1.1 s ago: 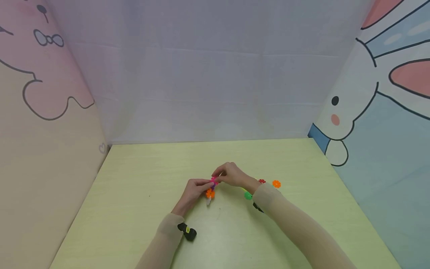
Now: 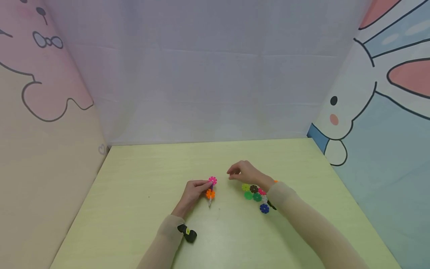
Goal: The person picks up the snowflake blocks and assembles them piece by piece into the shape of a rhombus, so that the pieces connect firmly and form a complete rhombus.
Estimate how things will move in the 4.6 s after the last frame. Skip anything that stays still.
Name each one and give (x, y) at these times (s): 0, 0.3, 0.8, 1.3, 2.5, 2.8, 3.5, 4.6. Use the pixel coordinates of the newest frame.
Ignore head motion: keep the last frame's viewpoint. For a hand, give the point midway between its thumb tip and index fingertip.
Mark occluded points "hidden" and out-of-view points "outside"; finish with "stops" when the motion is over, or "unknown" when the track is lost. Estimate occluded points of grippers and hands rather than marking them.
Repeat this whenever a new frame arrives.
yellow snowflake block: hidden hidden hidden hidden (253, 181) (253, 181) (253, 180) (244, 177)
right hand: (227, 176) (233, 176) (241, 177) (248, 179) (251, 182) (251, 181) (251, 181) (242, 175)

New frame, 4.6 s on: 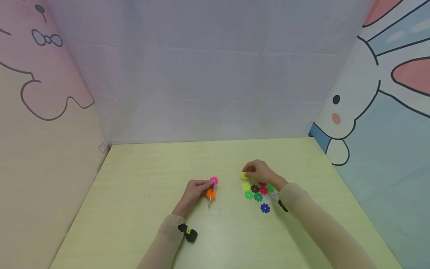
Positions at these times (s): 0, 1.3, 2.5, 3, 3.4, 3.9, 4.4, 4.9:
yellow snowflake block: (245, 176) (228, 179) (222, 178) (222, 178) (222, 178) stops
right hand: (243, 174) (227, 177) (220, 178) stops

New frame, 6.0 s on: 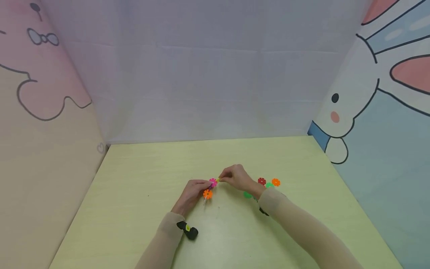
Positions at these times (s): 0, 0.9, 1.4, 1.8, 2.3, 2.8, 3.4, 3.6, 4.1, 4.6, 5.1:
yellow snowflake block: (246, 188) (246, 188) (246, 188) (246, 188) (246, 188) (246, 188) (245, 185) (245, 185) (245, 184) (243, 181) (234, 178)
right hand: (218, 180) (217, 180) (217, 180) (217, 180) (217, 179) (230, 176) (243, 185) (244, 186) (243, 184) (241, 179) (233, 175)

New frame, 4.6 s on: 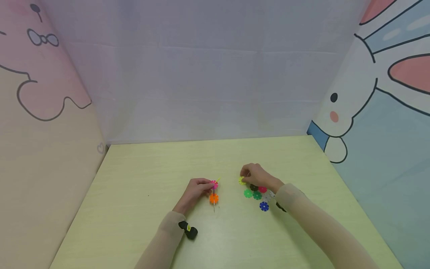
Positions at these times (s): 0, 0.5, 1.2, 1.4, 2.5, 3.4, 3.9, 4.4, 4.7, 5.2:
yellow snowflake block: (243, 181) (234, 177) (228, 176) (227, 176) (224, 179) stops
right hand: (240, 179) (233, 175) (227, 174) (225, 174) (222, 176) (222, 176) (221, 177) (221, 178) (221, 177) (218, 176)

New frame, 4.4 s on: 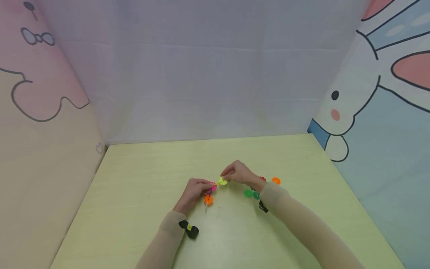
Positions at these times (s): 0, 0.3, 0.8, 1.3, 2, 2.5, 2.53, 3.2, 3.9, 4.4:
red snowflake block: (263, 179) (263, 179) (263, 179) (263, 179) (263, 179) (263, 179) (263, 179) (261, 180) (262, 178) (250, 173)
right hand: (221, 178) (221, 176) (218, 176) (216, 176) (233, 176) (253, 177) (253, 177) (260, 180) (261, 179) (248, 174)

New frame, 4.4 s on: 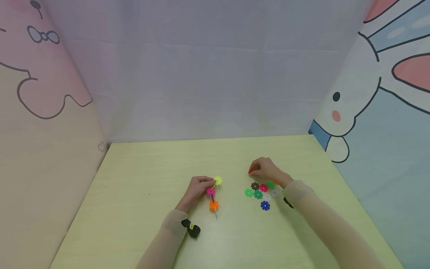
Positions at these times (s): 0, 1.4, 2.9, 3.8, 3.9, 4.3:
red snowflake block: (251, 173) (223, 177) stops
right hand: (249, 174) (223, 176) (219, 179) (235, 174) (237, 174) (246, 175)

